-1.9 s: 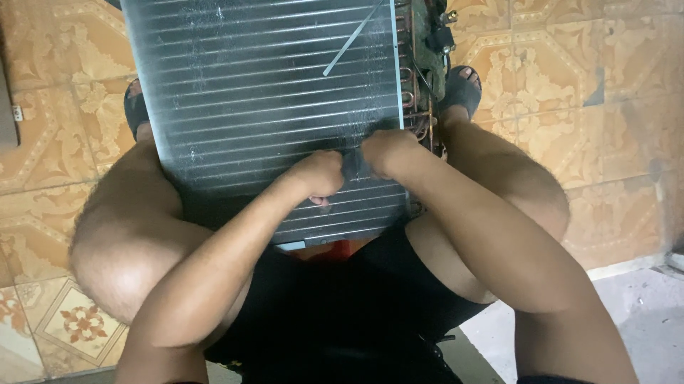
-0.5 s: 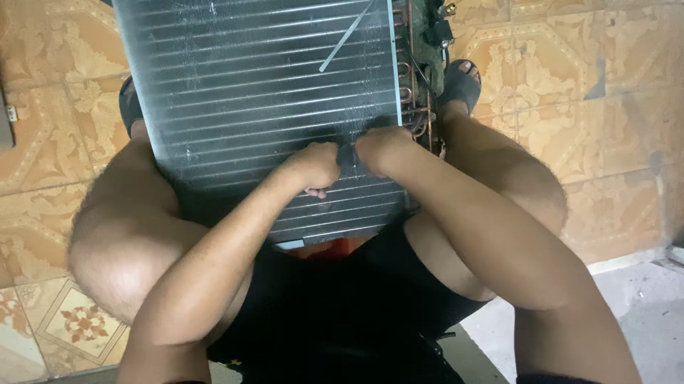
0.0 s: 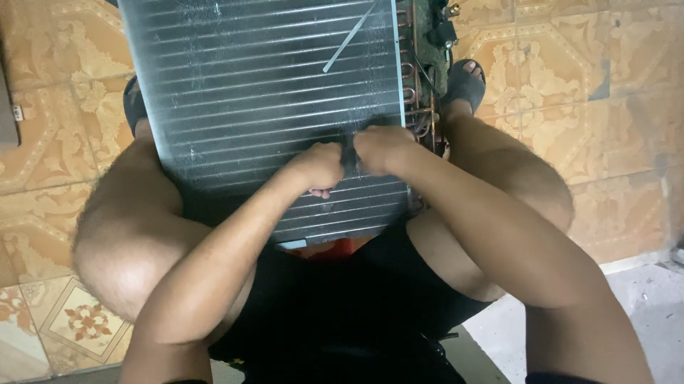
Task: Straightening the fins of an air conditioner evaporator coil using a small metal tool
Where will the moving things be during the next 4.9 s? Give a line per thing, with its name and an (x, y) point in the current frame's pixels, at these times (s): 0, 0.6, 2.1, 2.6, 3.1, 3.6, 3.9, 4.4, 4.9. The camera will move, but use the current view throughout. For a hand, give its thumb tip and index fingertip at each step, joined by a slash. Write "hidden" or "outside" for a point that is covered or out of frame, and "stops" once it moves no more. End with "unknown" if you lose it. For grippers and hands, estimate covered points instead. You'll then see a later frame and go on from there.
gray metal strip with white band: (347, 158) (343, 159) (343, 156) (343, 154) (340, 149) (341, 145) stops
plain gray metal strip: (357, 153) (363, 145) (359, 143) (357, 141) (360, 134) stops
left hand: (336, 171)/(337, 175) (333, 169)/(336, 172) (334, 163)/(340, 157) (332, 167)/(341, 162) (330, 159)/(338, 154) (334, 154)/(339, 141) (336, 151)/(341, 137) (333, 151)/(339, 141) (332, 146)/(340, 132)
right hand: (370, 162)/(370, 167) (379, 149)/(387, 155) (377, 147)/(380, 153) (374, 152)/(374, 158) (381, 139)/(381, 144) stops

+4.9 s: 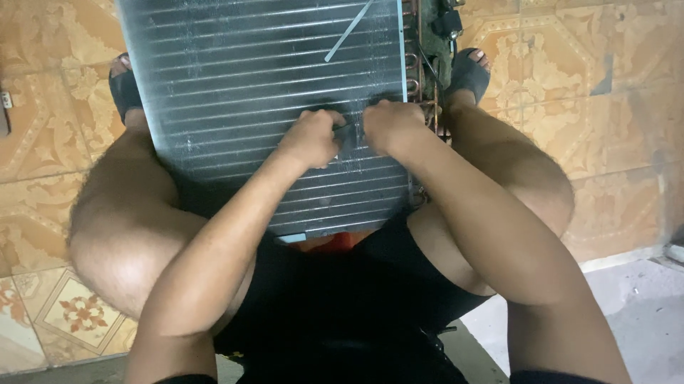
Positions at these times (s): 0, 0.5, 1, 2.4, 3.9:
gray metal strip with white band: (342, 137) (335, 130) (335, 118) (331, 137) (331, 136)
plain gray metal strip: (362, 126) (362, 126) (384, 145) (395, 117) (394, 133)
left hand: (332, 140)/(341, 126) (335, 133)/(337, 106) (349, 137)/(339, 115) (342, 138)/(341, 126) (343, 137)/(343, 130)
right hand: (381, 130)/(382, 135) (378, 141)/(370, 104) (391, 192)/(384, 138) (381, 129)/(396, 112) (379, 131)/(386, 122)

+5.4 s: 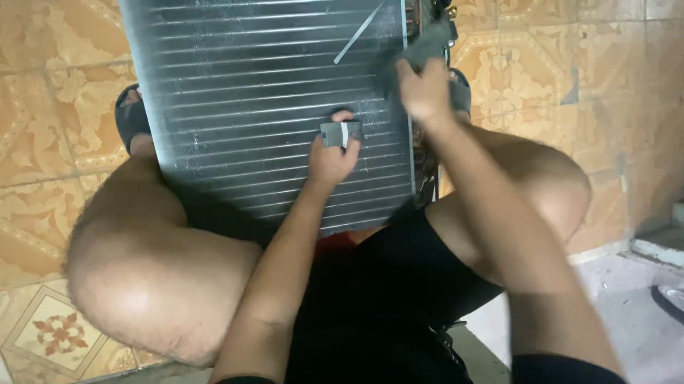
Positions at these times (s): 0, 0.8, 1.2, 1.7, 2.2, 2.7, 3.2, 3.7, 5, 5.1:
plain gray metal strip: (417, 53) (399, 130) (387, 159) (397, 129) (384, 120) (384, 119) (379, 121) (372, 123) (376, 108) (374, 109)
left hand: (352, 136)/(353, 119) (353, 132)/(355, 123) (358, 133)/(357, 127) (355, 126)/(356, 129) (352, 130)/(354, 134) (353, 127)/(356, 126) (351, 132)/(354, 130) (351, 132)/(353, 129) (356, 123)/(358, 117) (358, 121)/(361, 113)
right hand: (399, 63)/(398, 81) (410, 121)/(405, 115) (394, 156)/(387, 148) (413, 128)/(416, 131) (384, 119)/(400, 119) (391, 116)/(407, 121) (387, 111)/(403, 125) (383, 122)/(391, 130) (379, 108)/(398, 113) (378, 109)/(398, 114)

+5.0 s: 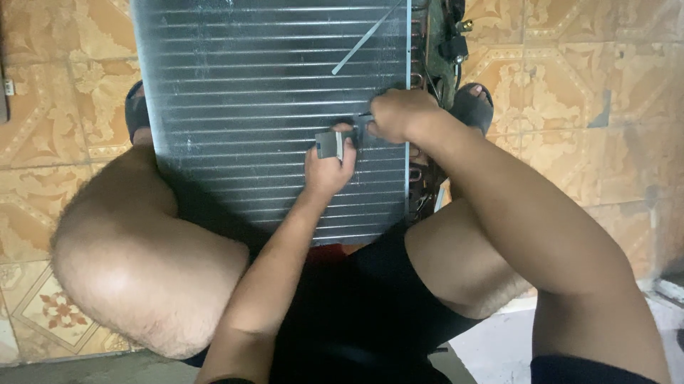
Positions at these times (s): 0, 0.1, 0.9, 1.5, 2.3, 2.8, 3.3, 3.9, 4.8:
left hand: (345, 139)/(348, 133) (347, 138)/(351, 129) (345, 139)/(351, 133) (346, 137)/(352, 132) (341, 132)/(348, 124) (341, 130)/(347, 122) (340, 135)/(346, 126) (338, 127)/(343, 117) (340, 124)/(345, 114)

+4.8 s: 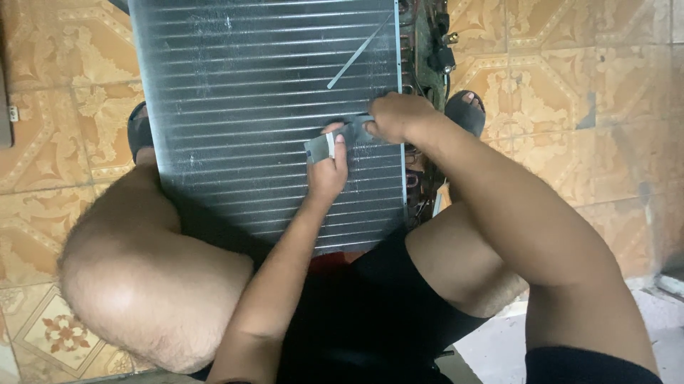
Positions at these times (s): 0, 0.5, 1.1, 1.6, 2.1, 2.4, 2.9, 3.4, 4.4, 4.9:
gray metal strip with white band: (327, 146) (328, 141) (332, 130) (330, 132) (330, 132) (331, 134) stops
left hand: (339, 132)/(343, 123) (339, 134)/(343, 123) (349, 121)/(348, 126) (346, 124)/(348, 128) (345, 124)/(341, 139) (345, 132)/(345, 147) (346, 122)/(341, 148) (345, 138)/(351, 127) (341, 136)/(351, 128) (347, 132)/(341, 152)
right hand: (366, 120)/(380, 128) (371, 126)/(384, 133) (369, 122)/(378, 133) (370, 128)/(380, 133) (365, 126)/(378, 127) (367, 124)/(377, 129) (363, 130)/(378, 133) (367, 128)/(378, 132) (364, 133)/(376, 137) (368, 138)/(372, 148)

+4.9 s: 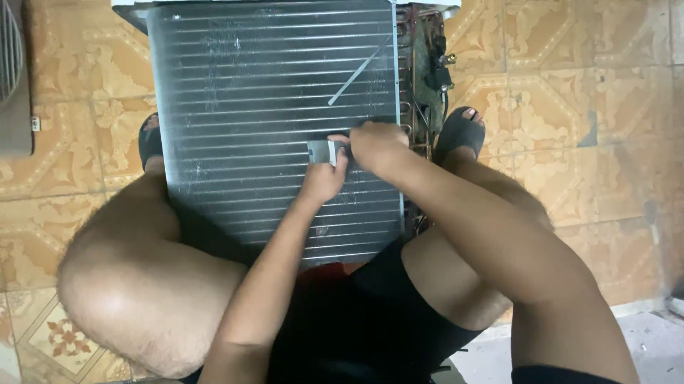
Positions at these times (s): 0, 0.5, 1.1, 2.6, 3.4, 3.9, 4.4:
gray metal strip with white band: (329, 153) (332, 159) (330, 161) (330, 161) (331, 171) stops
plain gray metal strip: (358, 151) (356, 153) (361, 156) (360, 161) (359, 166) stops
left hand: (346, 148)/(341, 167) (345, 155)/(351, 151) (345, 158)/(349, 155) (342, 162)/(349, 155) (342, 168)/(351, 162) stops
right hand: (366, 154)/(369, 163) (361, 151)/(369, 160) (365, 149)/(378, 158) (363, 160)/(378, 170) (367, 169)/(377, 182) stops

